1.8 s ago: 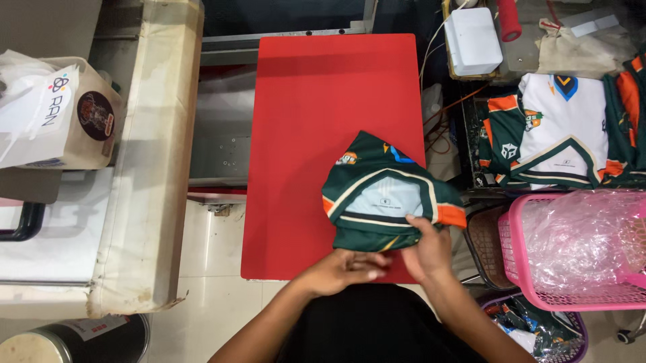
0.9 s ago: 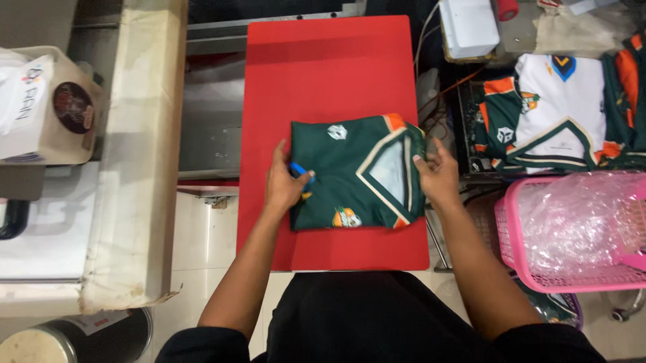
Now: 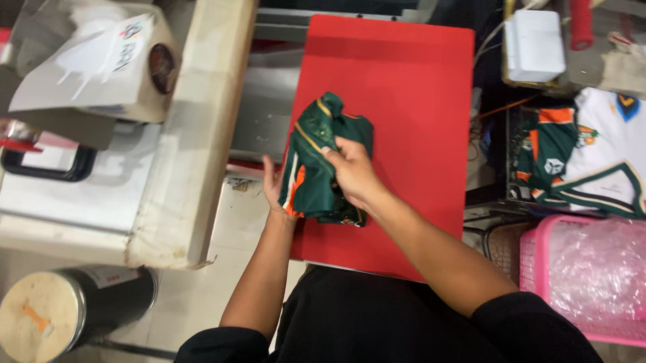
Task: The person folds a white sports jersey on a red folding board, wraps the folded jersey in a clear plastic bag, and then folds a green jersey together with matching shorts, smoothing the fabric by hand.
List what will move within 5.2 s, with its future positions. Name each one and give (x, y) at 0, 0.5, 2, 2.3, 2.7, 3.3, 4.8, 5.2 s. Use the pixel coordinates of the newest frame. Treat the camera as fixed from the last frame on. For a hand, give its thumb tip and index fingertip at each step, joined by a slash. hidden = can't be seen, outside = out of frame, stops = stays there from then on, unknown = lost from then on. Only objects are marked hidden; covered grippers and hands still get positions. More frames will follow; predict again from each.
green and orange sports jersey: (325, 166) (382, 183) (386, 187) (405, 190) (402, 197) (381, 199) (382, 179) (370, 229)
left hand: (269, 158)/(302, 141) (326, 169)/(314, 143) (329, 172)/(312, 151) (305, 167)/(284, 141) (288, 181)/(274, 160) (304, 161)/(296, 135) (265, 282)/(265, 272) (279, 342)/(276, 333)
right hand: (321, 147)/(312, 143) (479, 197)/(477, 187) (475, 167)/(459, 169) (540, 177)/(540, 184) (546, 194)/(545, 190) (537, 200)/(534, 200) (516, 274)/(522, 275) (479, 325)/(482, 311)

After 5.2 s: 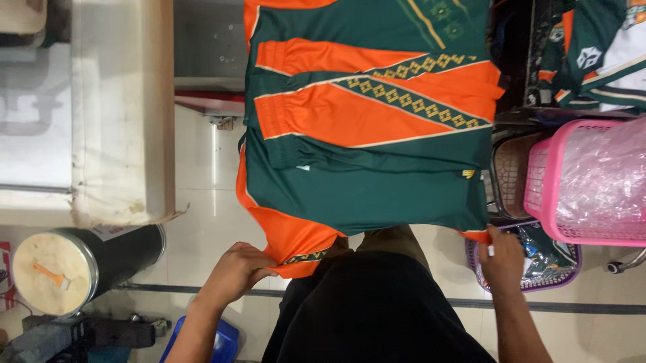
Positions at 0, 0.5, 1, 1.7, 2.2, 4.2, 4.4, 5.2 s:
green and orange sports jersey: (363, 151) (366, 97) stops
green and orange shorts: (373, 106) (373, 106) (373, 105) (377, 85) (390, 96) outside outside outside
left hand: (276, 276)/(272, 268) (279, 184)/(263, 176) (280, 160)/(263, 141) (312, 97)/(306, 68) (313, 125)/(310, 87) unknown
right hand: (482, 239)/(487, 227) (499, 207)/(495, 185) (376, 179)/(379, 147) (400, 106)/(423, 47) (390, 141)/(382, 125) outside outside outside

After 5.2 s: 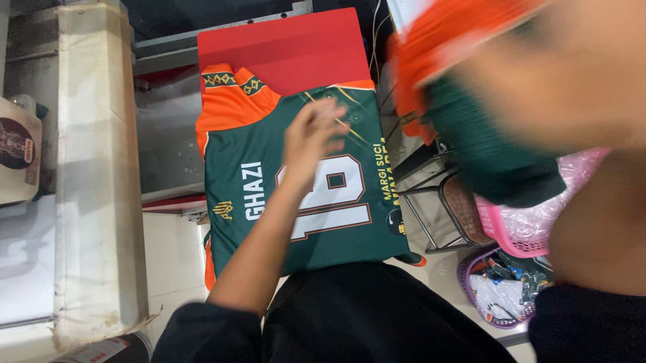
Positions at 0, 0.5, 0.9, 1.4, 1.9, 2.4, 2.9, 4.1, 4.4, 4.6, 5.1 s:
green and orange sports jersey: (303, 179) (303, 179) (303, 179) (303, 179) (303, 179) (303, 179) (303, 179) (303, 179) (304, 177) (304, 180) (313, 193)
green and orange shorts: (474, 101) (320, 189) (313, 188) (317, 189) (317, 185) (317, 183) (307, 165) (310, 167) (300, 136) stops
left hand: (330, 120)/(332, 102) (259, 195)/(251, 179) (231, 185)/(225, 167) (219, 178)/(213, 164) (215, 171)/(203, 159) (230, 225)/(212, 208) (237, 212)/(217, 196) (243, 217)/(230, 205) (193, 279)/(221, 253) (268, 287)/(269, 279) (193, 293)/(203, 290)
right hand: (410, 63)/outside (408, 144)/(389, 117) (390, 146)/(386, 116) (409, 135)/(405, 126) (409, 127)/(410, 120) (431, 215)/(425, 201) (420, 175)/(413, 178) (410, 182)/(403, 180) (401, 221)/(385, 237) (391, 243)/(388, 254) (491, 211)/(482, 191)

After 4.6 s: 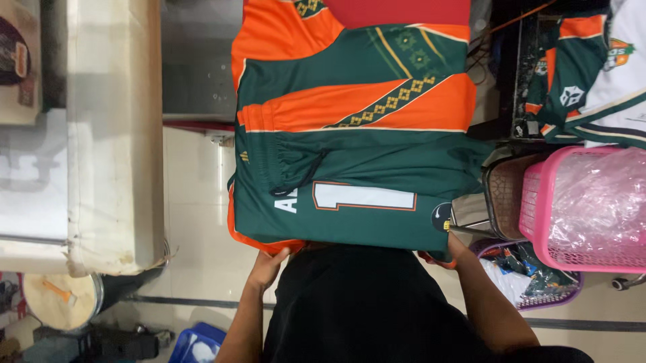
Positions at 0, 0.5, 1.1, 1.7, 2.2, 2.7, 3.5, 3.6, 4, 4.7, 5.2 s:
green and orange sports jersey: (345, 136) (358, 161) (352, 126) (349, 112) (349, 106) (350, 112) (354, 125) (352, 125) (351, 123) (350, 132) (358, 127)
left hand: (284, 239)/(286, 228) (209, 233)/(219, 231) (242, 155)/(225, 140) (270, 155)/(256, 130) (230, 149)/(243, 132) (230, 158)/(216, 143) (215, 189)/(209, 179) (219, 188)/(213, 178) (309, 157)/(301, 128) (261, 1)/outside outside
right hand: (421, 223)/(414, 233) (555, 224)/(550, 197) (485, 155)/(493, 136) (435, 99)/(435, 88) (296, 114)/(295, 104) (371, 150)/(369, 121) (459, 215)/(462, 216) (458, 214)/(462, 213) (444, 161)/(447, 134) (462, 61)/(464, 55) (481, 49)/(493, 44)

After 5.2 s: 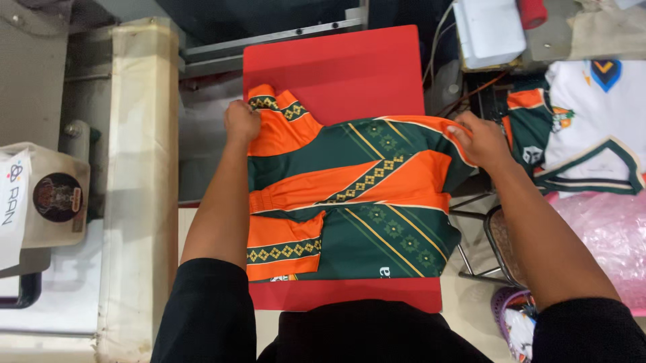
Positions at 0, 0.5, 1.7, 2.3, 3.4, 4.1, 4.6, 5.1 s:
green and orange sports jersey: (348, 197) (341, 228) (341, 216) (347, 217) (327, 229) (328, 229) (333, 225) (374, 221)
left hand: (262, 99)/(252, 100) (240, 242)/(226, 223) (267, 220)/(268, 222) (240, 181)/(232, 179) (426, 253)/(436, 222) (429, 251)/(437, 236) (433, 246)/(440, 232) (434, 241)/(446, 224)
right hand: (442, 122)/(451, 117) (454, 248)/(458, 250) (313, 257)/(312, 226) (339, 217)/(348, 183) (434, 194)/(410, 194) (434, 159)/(422, 180) (437, 188)/(411, 184) (536, 193)/(522, 168)

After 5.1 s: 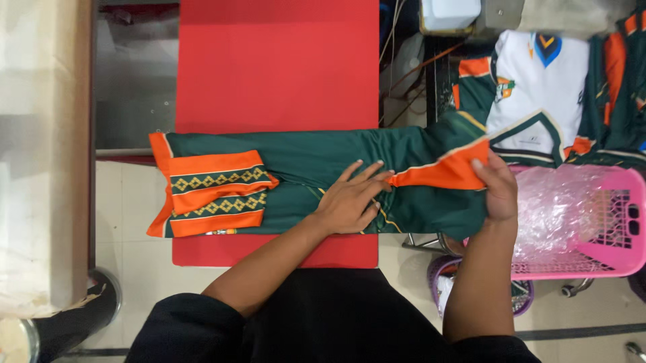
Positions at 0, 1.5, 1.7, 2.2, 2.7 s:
green and orange sports jersey: (318, 182) (280, 173) (278, 177) (278, 177) (297, 181)
left hand: (375, 204)/(388, 188) (282, 132)/(279, 136) (295, 151)/(289, 139) (362, 215)/(382, 182) (288, 213)/(296, 183)
right hand: (470, 159)/(461, 135) (330, 118)/(345, 125) (334, 125)/(338, 117) (402, 107)/(384, 104) (387, 113)/(369, 106)

